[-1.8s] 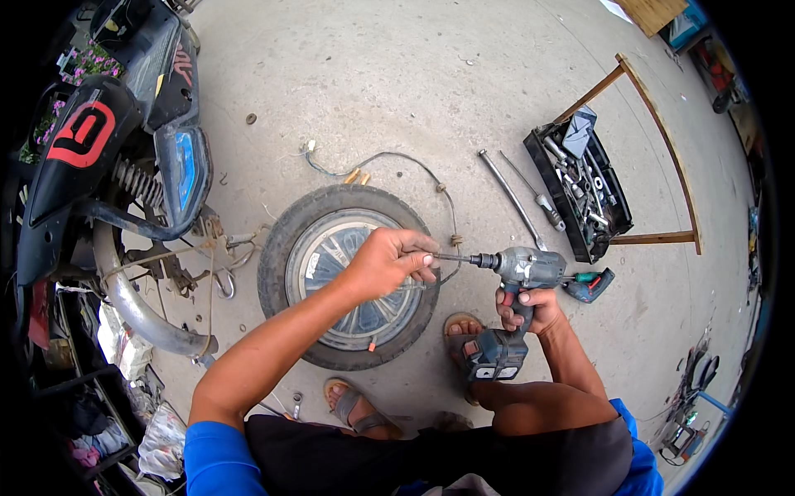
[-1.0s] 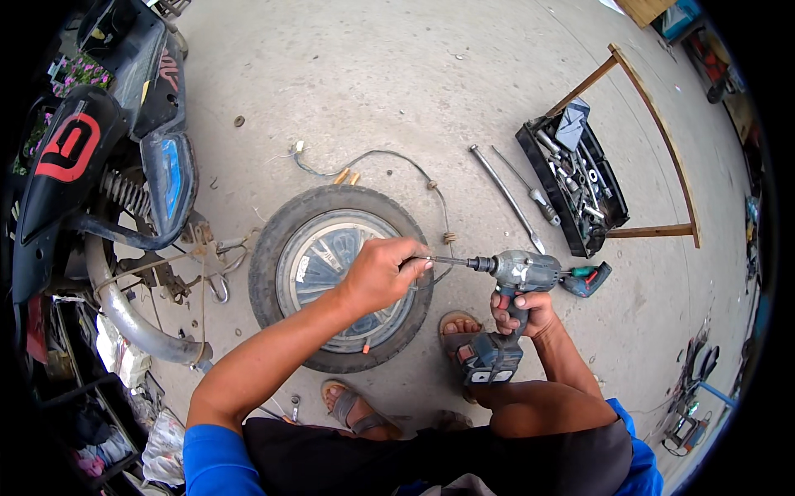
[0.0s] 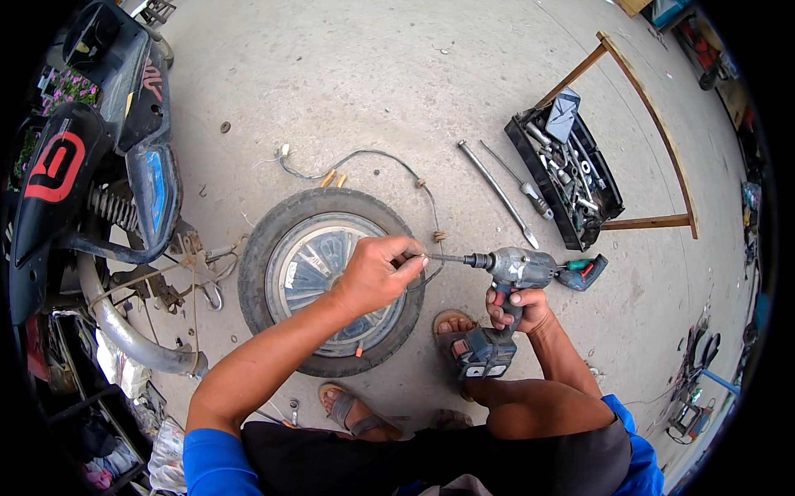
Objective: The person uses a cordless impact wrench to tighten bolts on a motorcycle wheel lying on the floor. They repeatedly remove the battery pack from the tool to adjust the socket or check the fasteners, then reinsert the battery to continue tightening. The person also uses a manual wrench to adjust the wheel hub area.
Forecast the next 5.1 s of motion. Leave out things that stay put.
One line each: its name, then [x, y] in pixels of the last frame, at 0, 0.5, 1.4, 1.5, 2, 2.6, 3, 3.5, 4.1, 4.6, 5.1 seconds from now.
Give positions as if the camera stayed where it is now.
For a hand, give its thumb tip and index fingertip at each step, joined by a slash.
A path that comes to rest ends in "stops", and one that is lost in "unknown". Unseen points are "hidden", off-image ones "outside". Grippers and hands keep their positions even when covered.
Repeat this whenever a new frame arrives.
grey cordless impact wrench: [517, 280] [532, 275] [501, 272] [486, 267] [445, 222] [426, 221] [407, 208] [402, 193] [402, 198] [408, 197] [415, 200]
long metal driver bit: [445, 258] [472, 239] [415, 251] [397, 247] [368, 219] [357, 220] hidden hidden hidden hidden [353, 213]
black socket adapter: [477, 260] [501, 249] [447, 254] [431, 249] [385, 215] [368, 217] [356, 219] hidden hidden [355, 209] [362, 209]
left hand: [422, 263]/[420, 259] [445, 231]/[445, 225] [384, 202]/[391, 215] [364, 208]/[368, 212] [366, 221]/[372, 212] [356, 222]/[362, 212] [356, 221]/[361, 211] [355, 215]/[357, 203] [355, 216]/[358, 205] stops
right hand: [520, 300]/[493, 298] [537, 293]/[505, 291] [500, 293]/[477, 286] [481, 287]/[467, 283] [434, 239]/[428, 240] [410, 244]/[412, 243] [405, 243]/[397, 224] [395, 226]/[396, 221] [392, 232]/[393, 227] [398, 232]/[400, 228] [405, 233]/[406, 231]

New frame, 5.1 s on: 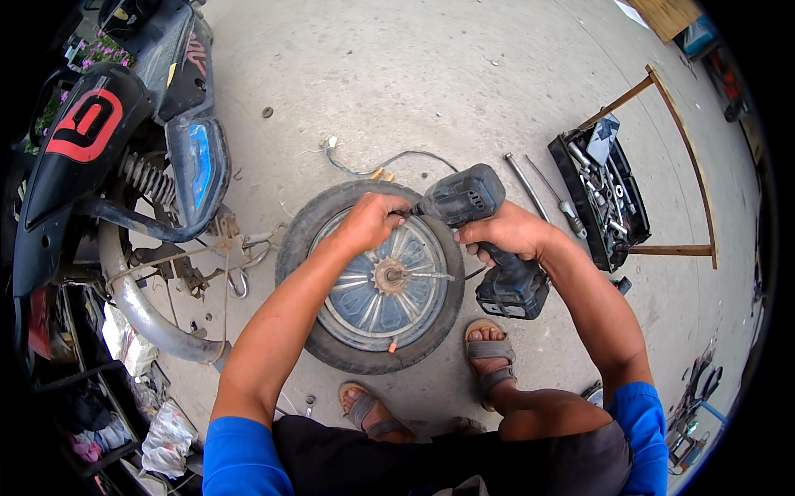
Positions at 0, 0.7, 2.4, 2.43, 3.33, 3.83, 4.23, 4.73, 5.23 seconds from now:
grey cordless impact wrench: [471, 207] [529, 228] [561, 268] [558, 267] [533, 269] [535, 270] [532, 269] [470, 239] [436, 223]
long metal driver bit: [404, 213] [437, 207] [363, 179] [352, 178] [339, 219] [345, 222] [348, 225] [360, 230] [361, 232]
black socket adapter: [417, 210] [472, 206] [505, 240] [502, 240] [475, 246] [475, 246] [470, 247] [397, 234] [372, 230]
left hand: [401, 221]/[409, 207] [420, 212]/[422, 202] [363, 196]/[368, 191] [356, 196]/[360, 192] [348, 230]/[345, 217] [350, 234]/[351, 218] [351, 235]/[355, 219] [355, 238]/[361, 228] [358, 239]/[362, 229]
right hand: [459, 238]/[459, 237] [530, 244]/[510, 248] [554, 298]/[532, 281] [551, 298]/[529, 281] [526, 301]/[506, 285] [527, 301]/[507, 285] [523, 304]/[506, 287] [469, 284]/[458, 266] [442, 267]/[431, 252]

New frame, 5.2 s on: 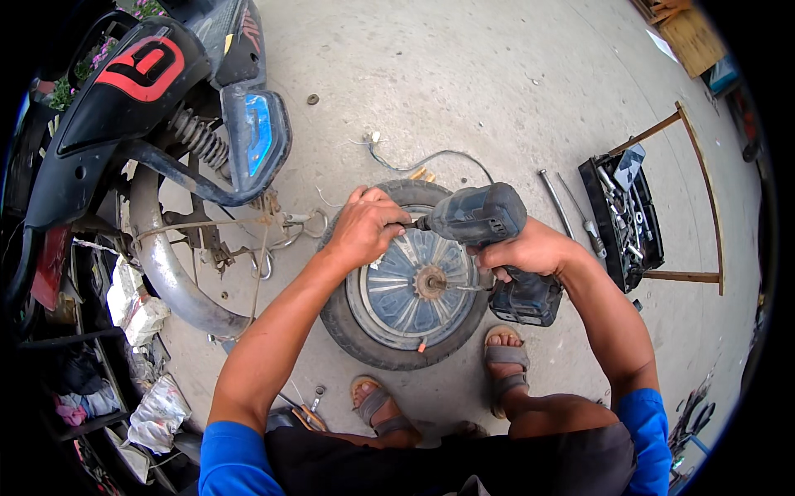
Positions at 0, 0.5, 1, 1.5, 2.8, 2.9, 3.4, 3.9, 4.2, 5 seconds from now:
grey cordless impact wrench: [483, 223] [475, 224] [467, 210] [465, 212] [485, 212] [505, 211] [593, 286] [609, 306] [628, 306] [593, 311]
long metal driver bit: [407, 224] [405, 224] hidden hidden hidden [415, 214] [522, 264] [555, 268] [598, 262] [527, 287]
black socket adapter: [422, 223] [418, 224] [412, 216] [411, 215] [421, 211] [435, 211] [550, 267] [580, 279] [615, 277] [555, 293]
left hand: [400, 232]/[405, 223] [400, 231]/[407, 222] [399, 229]/[405, 217] [393, 228]/[403, 217] [405, 227]/[405, 216] [411, 224]/[410, 213] [500, 270]/[504, 256] [545, 268]/[545, 263] [562, 280]/[562, 270] [520, 316]/[521, 293]
right hand: [485, 265]/[474, 250] [491, 256]/[480, 233] [471, 251]/[467, 240] [472, 251]/[467, 240] [486, 254]/[478, 243] [506, 259]/[496, 246] [590, 315]/[567, 296] [606, 331]/[581, 318] [627, 331]/[606, 320] [589, 337]/[566, 328]

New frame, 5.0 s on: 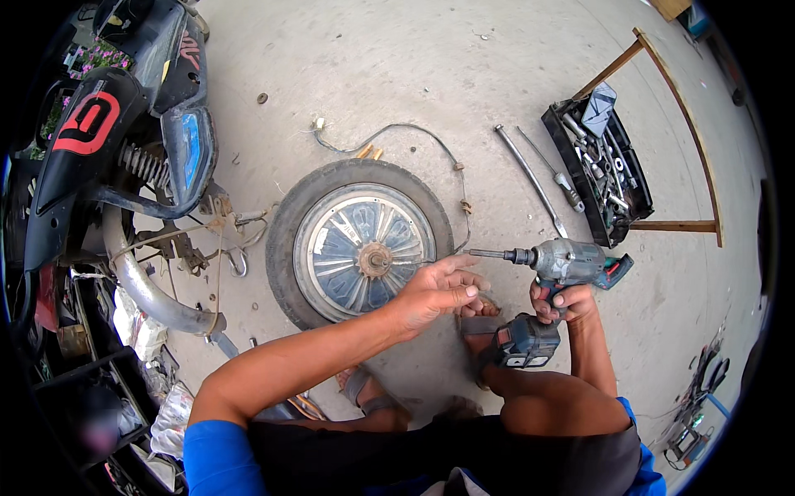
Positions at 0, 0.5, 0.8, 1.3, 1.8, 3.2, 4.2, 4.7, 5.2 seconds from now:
grey cordless impact wrench: [565, 273] [539, 288] [506, 282] [501, 281] [484, 276] [512, 297] [551, 337] stops
long metal driver bit: [486, 253] [460, 274] [438, 263] [436, 263] [433, 264] [446, 270] [517, 280] [525, 279] hidden
black socket adapter: [518, 257] [485, 276] [460, 267] [455, 266] [443, 267] [464, 275] [528, 298] [535, 298] [534, 299]
left hand: [473, 286]/[479, 260] [465, 267]/[475, 267] [447, 260]/[452, 259] [444, 259]/[450, 259] [437, 258]/[443, 256] [442, 265]/[449, 260] [504, 255]/[514, 258] [512, 250]/[522, 260] [512, 250]/[524, 258]
right hand: [563, 303]/[536, 294] [529, 318]/[519, 300] [505, 309]/[500, 290] [502, 308]/[497, 280] [502, 297]/[500, 278] [511, 322]/[506, 301] [532, 352]/[536, 349] stops

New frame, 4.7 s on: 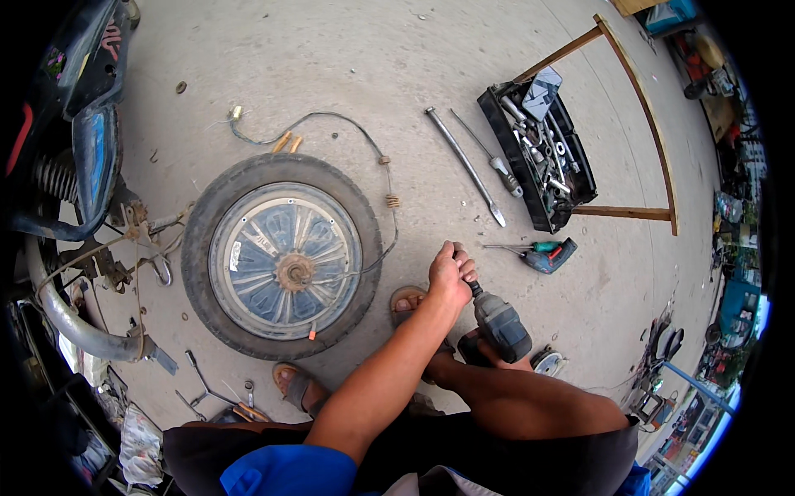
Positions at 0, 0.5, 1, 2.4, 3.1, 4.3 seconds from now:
grey cordless impact wrench: [501, 330] [499, 330] [492, 328] [559, 313] stops
long metal driver bit: [462, 268] hidden hidden [440, 276] [432, 282] [465, 243]
black socket adapter: [475, 288] [473, 288] [466, 285] [452, 294] [443, 309] hidden
left hand: [446, 238]/[458, 248] [446, 238]/[459, 246] [435, 235]/[448, 241] [430, 251]/[438, 255] [426, 254]/[431, 257] [436, 269]/[439, 278]
right hand: [479, 344]/[479, 335] [478, 341]/[478, 335] [471, 339]/[472, 333] [509, 328]/[519, 325] [443, 298]/[431, 309] [472, 250]/[465, 267]

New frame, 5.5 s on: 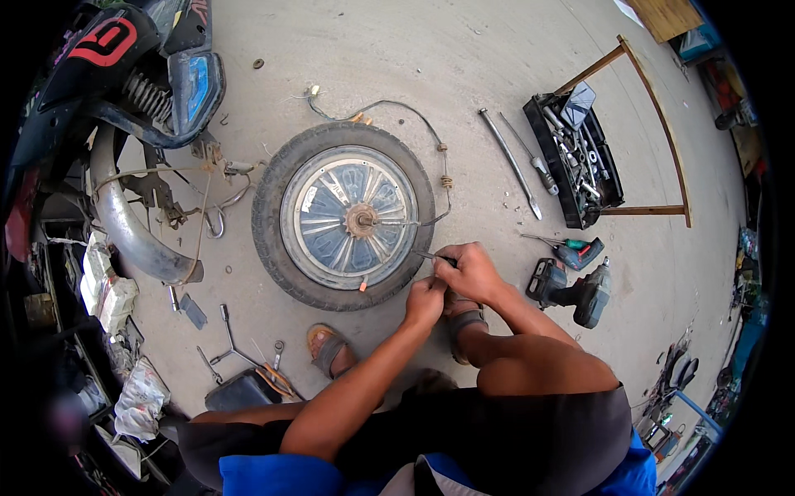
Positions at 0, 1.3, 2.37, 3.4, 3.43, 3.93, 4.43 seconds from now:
grey cordless impact wrench: [584, 296] [584, 296] [584, 296] [563, 270] [551, 269] [473, 266] [453, 255]
long metal driver bit: [422, 253] [389, 261] [391, 249] stops
black socket adapter: [447, 262] hidden [409, 248] [409, 248] [409, 248] [413, 251] [406, 250]
left hand: [444, 276]/[451, 285] [281, 227]/[272, 237] [277, 198]/[266, 210] [276, 203]/[265, 211] stops
right hand: [437, 264]/[439, 262] [405, 263]/[415, 260] [475, 283]/[485, 266] [544, 286]/[545, 270] [536, 287]/[536, 270] [477, 284]/[465, 255] [459, 278]/[453, 262]

